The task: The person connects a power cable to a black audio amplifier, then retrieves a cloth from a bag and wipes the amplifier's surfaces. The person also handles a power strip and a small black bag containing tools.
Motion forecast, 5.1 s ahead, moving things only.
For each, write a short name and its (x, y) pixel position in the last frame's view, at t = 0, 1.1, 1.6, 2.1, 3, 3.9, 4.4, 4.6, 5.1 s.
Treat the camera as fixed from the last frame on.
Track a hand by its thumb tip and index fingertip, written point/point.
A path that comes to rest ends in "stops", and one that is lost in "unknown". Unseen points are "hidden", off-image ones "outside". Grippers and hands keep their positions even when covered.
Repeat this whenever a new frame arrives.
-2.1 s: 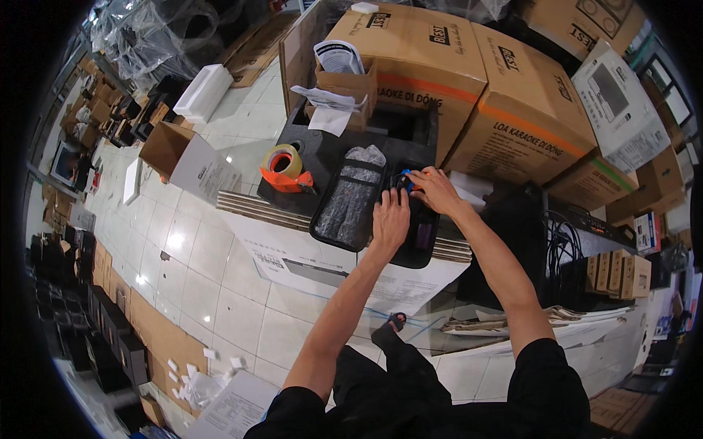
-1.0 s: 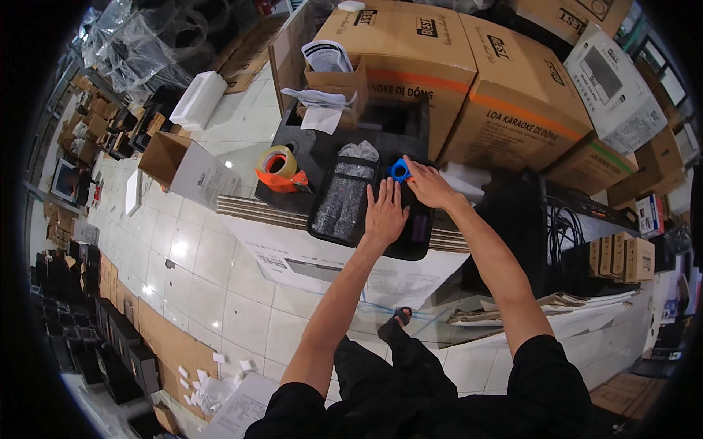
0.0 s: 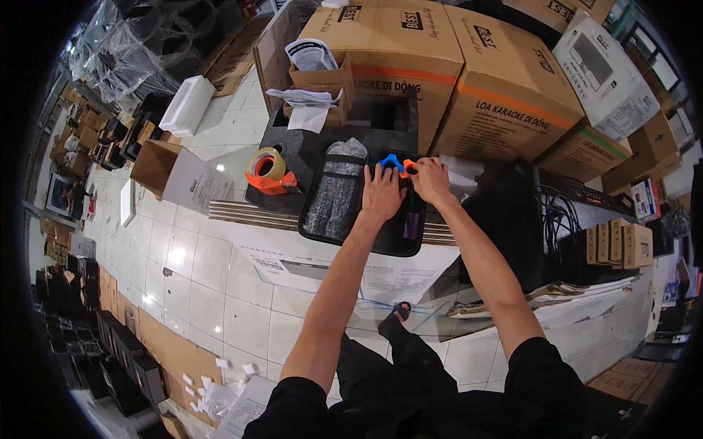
black zippered case: (364, 202) (364, 202) (364, 201) (363, 201) (299, 269) (257, 263) (256, 323) (249, 339) (272, 353)
orange microphone ring: (409, 168) (412, 172) (413, 174) hidden hidden hidden (268, 303) (271, 340) hidden
left hand: (403, 188)/(396, 168) (402, 190)/(395, 169) (324, 191)/(305, 191) (362, 210)/(345, 206) (266, 254)/(293, 254) (290, 313)/(268, 273) (254, 343)/(267, 292) (255, 354)/(260, 298) (288, 362)/(295, 327)
right hand: (412, 179)/(415, 167) (412, 182)/(415, 168) (416, 215)/(417, 214) (369, 220)/(390, 197) (363, 321)/(361, 314) (302, 352)/(303, 354) (324, 379)/(322, 385) (312, 390)/(309, 396) (296, 384)/(304, 390)

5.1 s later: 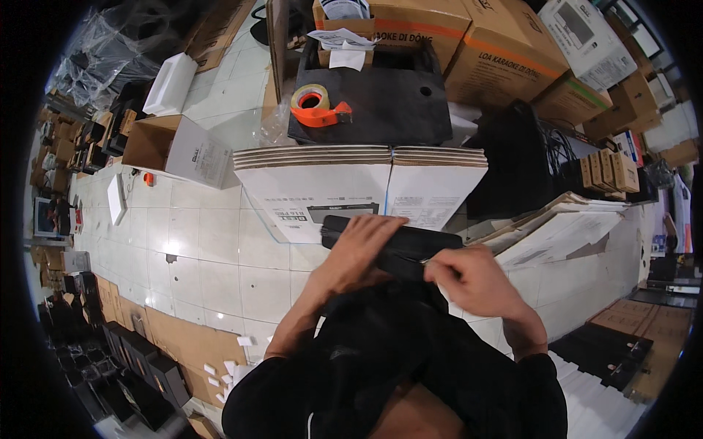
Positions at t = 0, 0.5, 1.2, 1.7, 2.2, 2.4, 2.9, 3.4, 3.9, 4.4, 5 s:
black zippered case: (395, 246) (392, 226) (369, 252) (399, 259) (323, 240) (295, 233) (240, 217) (160, 155) (170, 154) (201, 166) (168, 157)
left hand: (385, 273)/(404, 221) (384, 253)/(356, 209) (287, 307)/(274, 285) (259, 387)/(249, 372) (184, 367)/(182, 365) (165, 349)/(160, 346) (116, 294)/(114, 291) (105, 237)/(108, 238) (129, 270)/(130, 274) (109, 269)/(110, 274) (118, 273)/(120, 276)
right hand: (435, 266)/(437, 274) (398, 283)/(410, 268) (403, 278)/(390, 267) (405, 255)/(404, 261) (342, 264)/(353, 259) (327, 272)/(340, 264) (239, 233)/(252, 220) (152, 149)/(164, 152) (162, 144)/(170, 152) (191, 165)/(203, 172) (173, 145)/(181, 143)

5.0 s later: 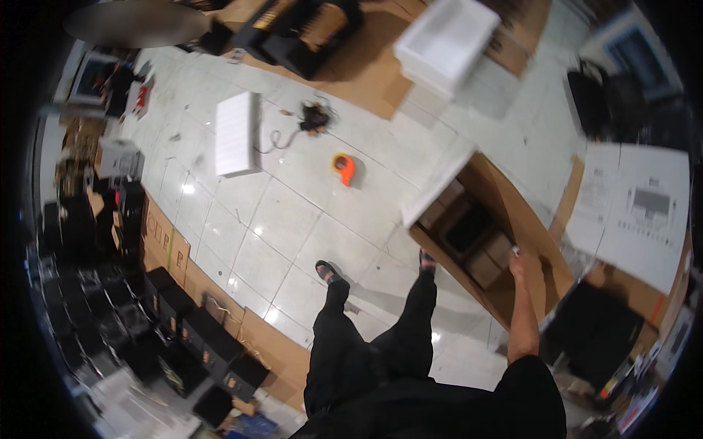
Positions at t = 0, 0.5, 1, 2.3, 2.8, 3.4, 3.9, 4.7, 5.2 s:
black amplifier with gold panel: (264, 26) (264, 26) (264, 26) (264, 26) (264, 26) (264, 26) (264, 26) (281, 20) (253, 22)
left hand: (316, 383)/(315, 381) (264, 329)/(266, 328) (208, 281)/(213, 282) (147, 98)/(149, 100) (183, 30)/(187, 30) (218, 16)/(231, 10) (234, 5)/outside stops
right hand: (511, 250)/(518, 253) (376, 239)/(388, 237) (306, 197)/(321, 191) (202, 110)/(207, 117) (206, 46)/(204, 52) (234, 16)/(233, 22) (272, 13)/(280, 16) (274, 13)/(280, 21) (237, 16)/(236, 24)

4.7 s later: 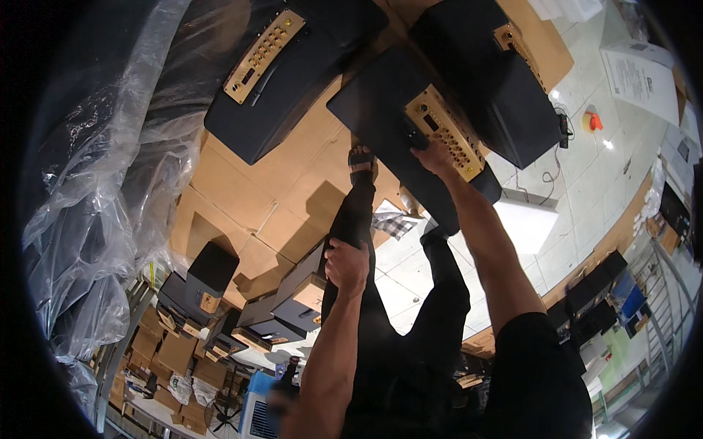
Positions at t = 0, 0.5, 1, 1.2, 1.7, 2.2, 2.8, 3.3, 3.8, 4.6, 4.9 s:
black amplifier with gold panel: (415, 137) (454, 193) (504, 254) (515, 255) (526, 243) (529, 245) stops
checkered cloth: (392, 221) (392, 221) (392, 221) (392, 221) (392, 221) (392, 221) (392, 217) (372, 215) (504, 292) (551, 265) (514, 263)
left hand: (360, 239)/(334, 243) (360, 237)/(332, 242) (363, 256)/(336, 259) (363, 263)/(333, 261) (400, 278)/(368, 279) (416, 299)/(404, 295) (392, 228)/(380, 226) (371, 212)/(364, 208) (490, 301)/(491, 294) (514, 244)/(509, 230) (507, 244)/(504, 228)
right hand: (411, 147)/(428, 138) (455, 228)/(465, 228) (498, 274)/(506, 277) (512, 276)/(517, 275) (526, 263)/(531, 260) (536, 250)/(551, 246) (551, 245)/(554, 237) (549, 250)/(558, 244) (534, 277)/(529, 268) (544, 255)/(557, 256) (504, 261)/(519, 257)

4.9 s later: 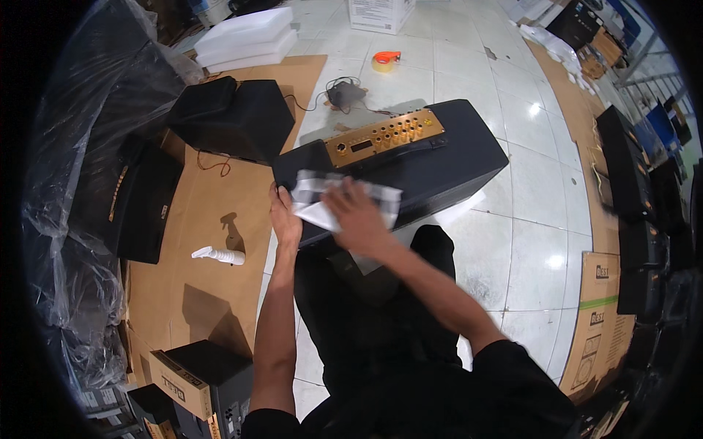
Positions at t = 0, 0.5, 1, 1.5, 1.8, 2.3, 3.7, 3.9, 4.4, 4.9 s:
checkered cloth: (345, 203) (355, 194) (439, 155) (465, 149) (382, 176) (435, 148) (310, 150) (334, 189) (482, 145) (307, 230)
left hand: (284, 185)/(277, 179) (285, 182)/(276, 182) (295, 178)/(280, 179) (297, 178)/(279, 179) (295, 179)/(276, 179) (298, 177)/(280, 178) (270, 183)/(271, 183) (266, 191)/(266, 188) (299, 284)/(299, 279) (310, 330)/(304, 323)
right hand: (347, 222)/(339, 188) (339, 220)/(346, 194) (419, 158)/(432, 135) (450, 159)/(459, 134) (375, 187)/(373, 156) (449, 157)/(423, 136) (305, 166)/(296, 140) (322, 217)/(305, 191) (475, 159)/(481, 137) (297, 251)/(283, 233)

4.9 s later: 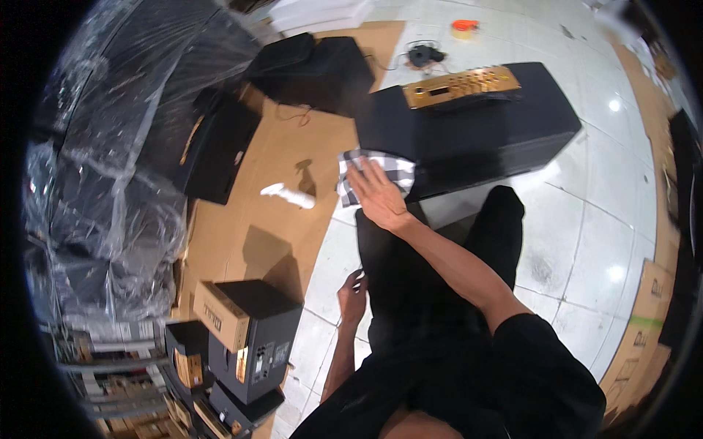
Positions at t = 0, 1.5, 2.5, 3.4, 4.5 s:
checkered cloth: (376, 177) (506, 177) (447, 203) (470, 162) (446, 147)
left hand: (365, 279)/(360, 272) (388, 112)/(360, 103) (387, 112)/(360, 103) (396, 113)/(369, 103) (378, 106)/(365, 102)
right hand: (363, 191)/(352, 172) (496, 167)/(498, 166) (442, 190)/(423, 191) (453, 157)/(472, 153) (431, 161)/(440, 128)

